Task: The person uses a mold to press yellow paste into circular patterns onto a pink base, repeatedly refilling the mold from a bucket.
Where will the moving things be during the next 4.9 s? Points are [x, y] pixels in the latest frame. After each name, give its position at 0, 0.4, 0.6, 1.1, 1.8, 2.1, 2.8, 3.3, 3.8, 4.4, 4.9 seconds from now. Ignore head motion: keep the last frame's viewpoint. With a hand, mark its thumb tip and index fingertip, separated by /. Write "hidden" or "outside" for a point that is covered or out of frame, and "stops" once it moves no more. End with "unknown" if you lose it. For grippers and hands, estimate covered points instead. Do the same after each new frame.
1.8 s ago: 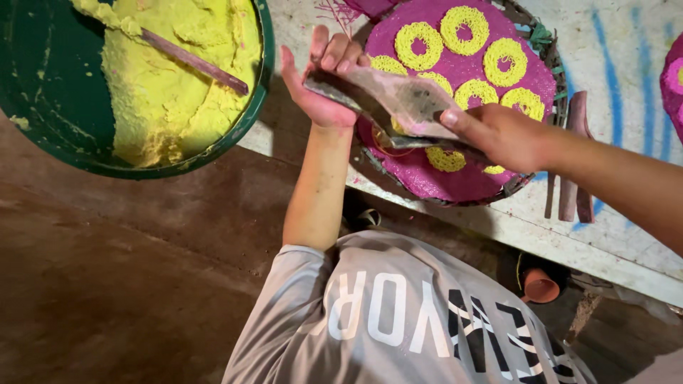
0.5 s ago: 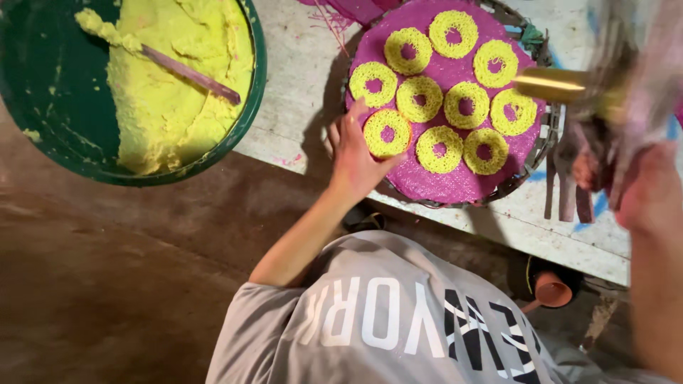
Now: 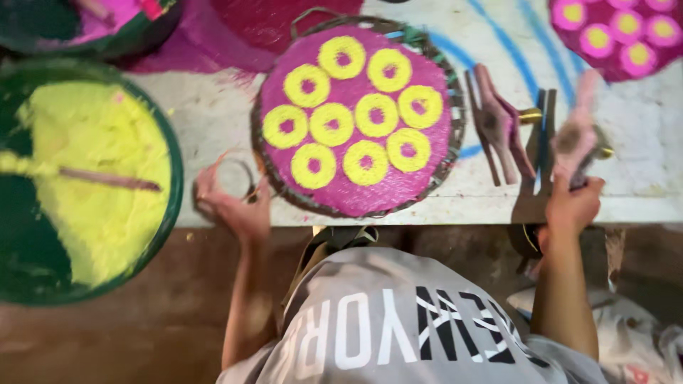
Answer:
wooden press mold with brass nozzle (yellow paste): [576, 141] [514, 154] [514, 154] [514, 154] [514, 154] [514, 154] [514, 154] [514, 154] hidden hidden hidden
wooden press mold with brass nozzle (pink paste): [499, 123] [499, 123] [492, 135] [257, 125] [218, 116] [232, 145] [292, 159] [239, 341] outside outside outside
thin orange ring: [236, 176] [237, 183] [235, 181] [225, 203] stops
wooden spatula coated in pink paste: [94, 9] [94, 9] [94, 9] [94, 9] [94, 9] [94, 9] [94, 9] [94, 9] [94, 9] [84, 3] outside
left hand: [265, 183]/[214, 169] [262, 183]/[210, 171] [261, 165]/[219, 150] [194, 54]/[212, 41] [166, 66]/[186, 87] [179, 90]/[200, 107] [225, 101]/[245, 116] [292, 280]/[296, 270] [113, 326]/[130, 281] outside outside
right hand: [559, 174]/[579, 181] [499, 166]/[533, 148] [497, 166]/[522, 156] [343, 118]/[355, 144] [285, 102]/[321, 123] [324, 120]/[359, 151] [352, 140]/[370, 150] [347, 262]/[330, 199] [162, 305]/[199, 278] outside [105, 2]/[96, 6]

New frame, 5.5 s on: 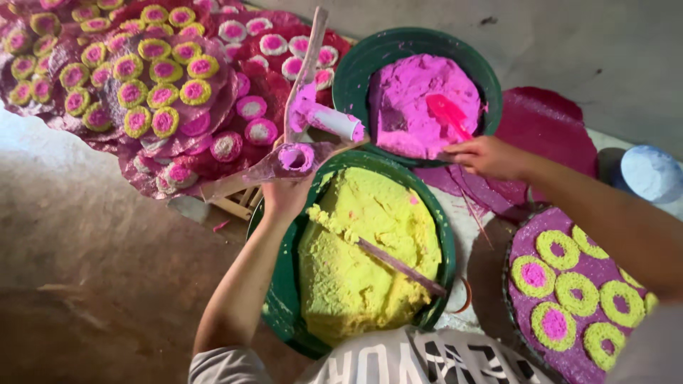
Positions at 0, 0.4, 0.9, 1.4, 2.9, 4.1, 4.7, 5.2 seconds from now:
wooden press mold with brass nozzle (pink paste): [298, 151] [393, 175] [363, 181] [353, 192] [270, 108] outside outside outside
wooden spatula coated in pink paste: [429, 153] [470, 162] [441, 192] [428, 193] [404, 112] hidden hidden hidden
left hand: [314, 162]/[305, 148] [407, 198]/[392, 148] [384, 189]/[380, 169] [374, 194]/[363, 157] [300, 123]/[298, 108] outside [610, 245]/[634, 235] [592, 239]/[614, 243]
right hand: [457, 161]/[442, 153] [509, 168]/[483, 152] [518, 213]/[495, 196] [506, 204]/[484, 184] [420, 135]/[417, 129] outside outside outside

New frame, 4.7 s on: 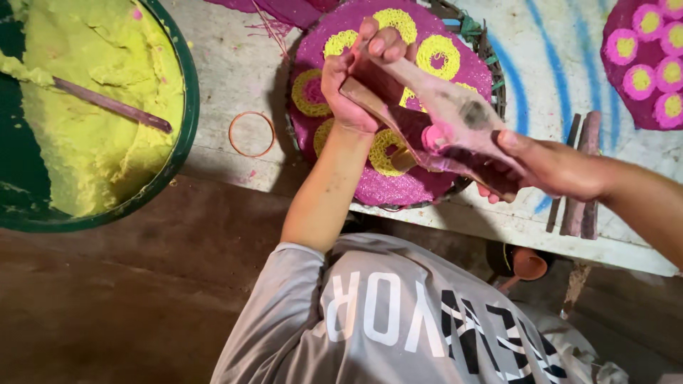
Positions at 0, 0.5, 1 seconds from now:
wooden press mold with brass nozzle (pink paste): [448, 123] [438, 126] [419, 99]
left hand: [346, 57]/[366, 36] [335, 55]/[356, 55] [316, 22]/[330, 23]
right hand: [501, 135]/[473, 172] [485, 143]/[475, 179] [472, 115]/[453, 149]

